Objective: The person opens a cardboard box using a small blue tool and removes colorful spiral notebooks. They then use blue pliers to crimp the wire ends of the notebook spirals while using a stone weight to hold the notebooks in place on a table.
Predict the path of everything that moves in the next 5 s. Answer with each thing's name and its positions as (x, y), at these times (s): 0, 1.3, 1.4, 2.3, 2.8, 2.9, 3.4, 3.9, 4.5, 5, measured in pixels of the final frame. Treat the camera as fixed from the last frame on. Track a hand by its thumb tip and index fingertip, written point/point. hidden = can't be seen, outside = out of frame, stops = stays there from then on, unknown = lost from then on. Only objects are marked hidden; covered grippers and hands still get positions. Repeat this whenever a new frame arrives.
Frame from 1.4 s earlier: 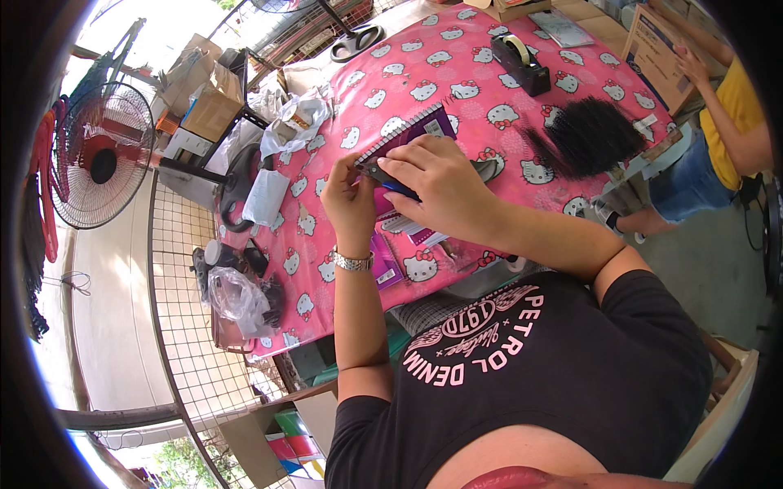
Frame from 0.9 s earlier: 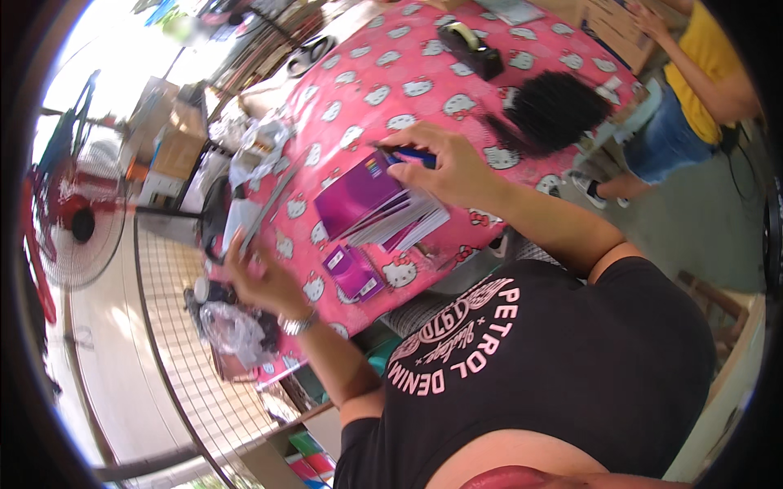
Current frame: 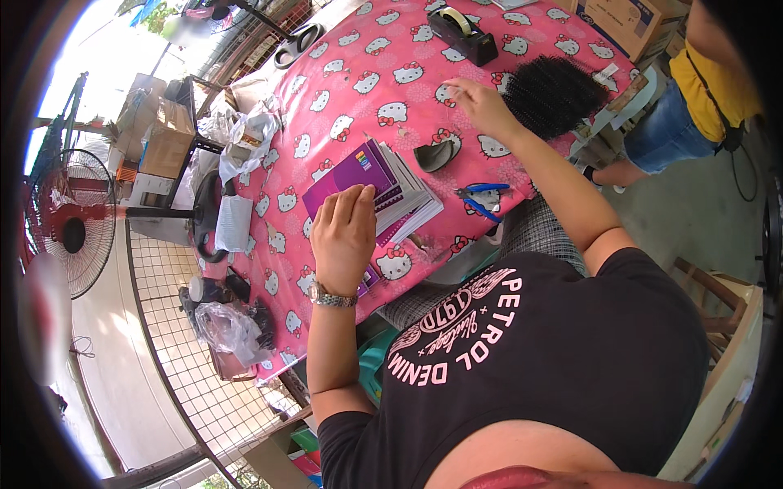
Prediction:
blue-handled pliers: (481, 198) (481, 198) (481, 198) (481, 198) (481, 198) (481, 198) (481, 198) (481, 198) (481, 198) (375, 182)
dark gray-green stone: (436, 154) (436, 154) (425, 158) (338, 138) (319, 123) (317, 146) (437, 150) (444, 149) stops
purple notebook: (347, 181) (361, 158) (357, 164) (351, 172) (350, 177) (349, 175) (346, 174) (358, 174) (346, 158) (340, 168)
black spiral coil: (440, 98) (415, 129) (416, 123) (381, 121) (369, 135) (357, 140) (340, 141) (309, 173) (338, 127) (333, 141)
left hand: (366, 207)/(370, 188) (370, 144)/(360, 131) (355, 158)/(345, 147) (330, 167)/(310, 161) (328, 170)/(311, 163) (326, 169)/(309, 161) (312, 166)/(302, 158) (324, 174)/(300, 167) (306, 174)/(300, 169) (306, 176)/(301, 171)
right hand: (455, 93)/(449, 87) (417, 116)/(420, 92) (418, 163)/(420, 138) (357, 100)/(326, 115) (339, 119)/(311, 129) (336, 124)/(312, 137) (441, 160)/(439, 142) (346, 180)/(345, 150) (456, 155)/(454, 140) (401, 191)/(385, 147)

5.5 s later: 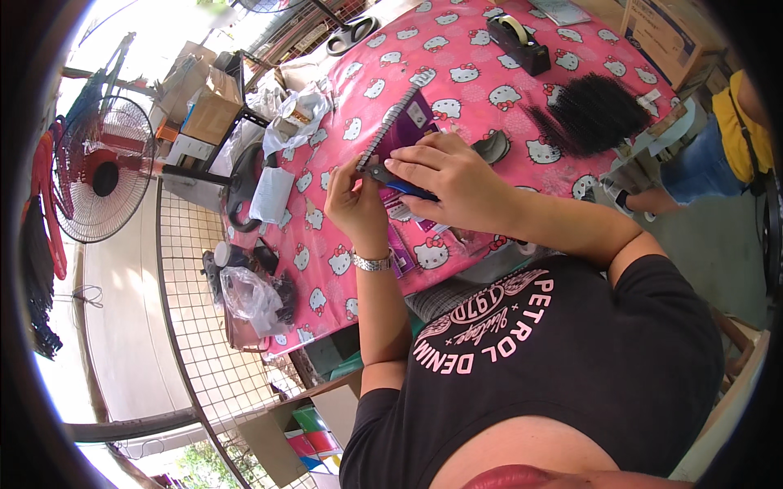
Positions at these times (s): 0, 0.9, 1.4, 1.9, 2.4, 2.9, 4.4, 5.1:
blue-handled pliers: (401, 183) (528, 188) (528, 188) (528, 188) (528, 188) (528, 188) (528, 188) (523, 185)
dark gray-green stone: (492, 147) (492, 147) (492, 147) (492, 147) (483, 146) (477, 146) (386, 109) (504, 139)
purple notebook: (401, 132) (398, 247) stops
purple notebook: (420, 174) (420, 174) (426, 157) (426, 142) (437, 135) (428, 143) (423, 153) (415, 116)
black spiral coil: hidden (541, 108) (523, 86) (446, 116) (443, 128) (480, 150) (400, 132) (388, 117)
left hand: (368, 168)/(361, 156) (357, 260)/(347, 262) (427, 188)/(433, 172) (406, 150)/(403, 135) (421, 142)/(414, 123) (414, 148)/(396, 135) (379, 154)/(363, 146) (373, 154)/(366, 142)
right hand: (410, 200)/(395, 166) (523, 125)/(528, 119) (528, 92)/(525, 87) (449, 120)/(434, 111) (446, 131)/(420, 108) (467, 155)/(459, 134) (396, 106)/(369, 117) (513, 198)/(513, 173)

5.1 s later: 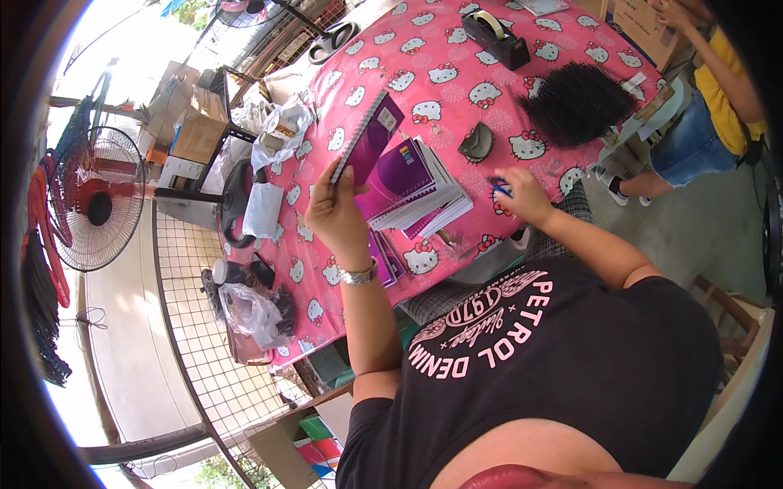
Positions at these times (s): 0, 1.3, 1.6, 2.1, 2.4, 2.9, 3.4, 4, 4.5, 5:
blue-handled pliers: (502, 187) (397, 169) (497, 195) (507, 198) stops
purple notebook: (371, 138) (304, 195) (338, 280) (385, 269) stops
purple notebook: (394, 177) (394, 177) (394, 177) (394, 177) (392, 174) (388, 161) (397, 159) stops
black spiral coil: (360, 132) (298, 189) (337, 274) hidden hidden hidden hidden hidden hidden hidden
black spiral coil: hidden hidden hidden (523, 101) (504, 88) (431, 126) (417, 138) (417, 138) (407, 147) (447, 152)
left hand: (348, 171)/(340, 159) (295, 223)/(285, 211) (317, 266)/(321, 262) (349, 247)/(341, 235) (405, 200)/(400, 182) (379, 161)/(377, 148) (395, 151)/(386, 148) (397, 149)/(388, 144) (400, 162)/(393, 147) (398, 158)/(397, 152)
right hand: (498, 198)/(496, 173) (411, 172)/(392, 159) (499, 197)/(489, 182) (508, 118)/(511, 109) (507, 96)/(505, 84) (430, 131)/(419, 120) (431, 132)/(409, 132) (431, 143)/(408, 133) (407, 150)/(379, 124) (468, 162)/(465, 131)

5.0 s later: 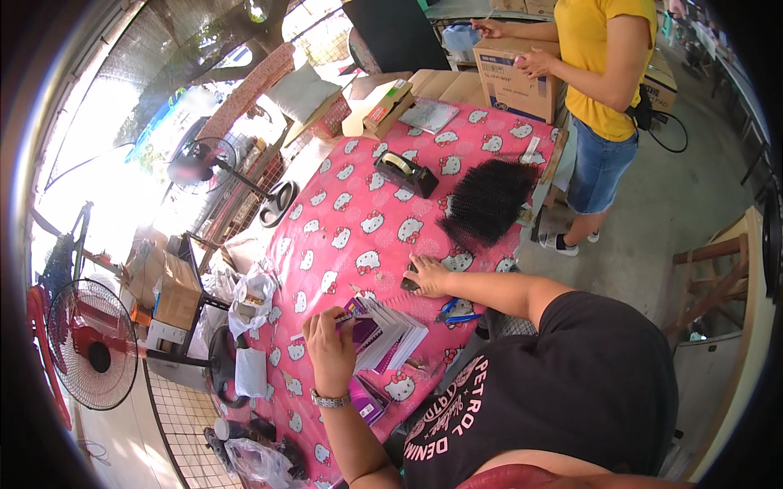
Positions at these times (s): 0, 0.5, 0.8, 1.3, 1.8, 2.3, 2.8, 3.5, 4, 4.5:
blue-handled pliers: (455, 313) (455, 313) (455, 313) (455, 313) (455, 313) (455, 313) (451, 316) (338, 352) (373, 305) (444, 318)
dark gray-green stone: (411, 281) (336, 299) (335, 295) (328, 312) (316, 317) (321, 276) (403, 282) stops
purple notebook: (343, 324) (347, 329) (344, 331) (344, 330) (344, 326) (346, 324) (337, 317) (339, 306) (293, 364) (355, 405)
black spiral coil: (379, 302) (387, 291) (371, 300) (362, 303) (352, 303) (333, 308) (321, 302) (329, 305) (278, 367) hidden
left hand: (344, 318)/(342, 313) (349, 323)/(329, 321) (351, 324)/(328, 321) (350, 324)/(324, 319) (335, 328)/(312, 325) (326, 326)/(314, 327) (313, 333)/(309, 331) (323, 346)/(313, 336) (298, 392)/(289, 393) (342, 411)/(332, 414)
right hand: (413, 294)/(402, 269) (349, 296)/(327, 298) (341, 297)/(326, 299) (337, 301)/(324, 308) (322, 311)/(312, 312) (339, 282)/(340, 276) (456, 318)/(444, 297) (352, 355)/(329, 337) (376, 318)/(364, 300) (431, 269)/(432, 262)

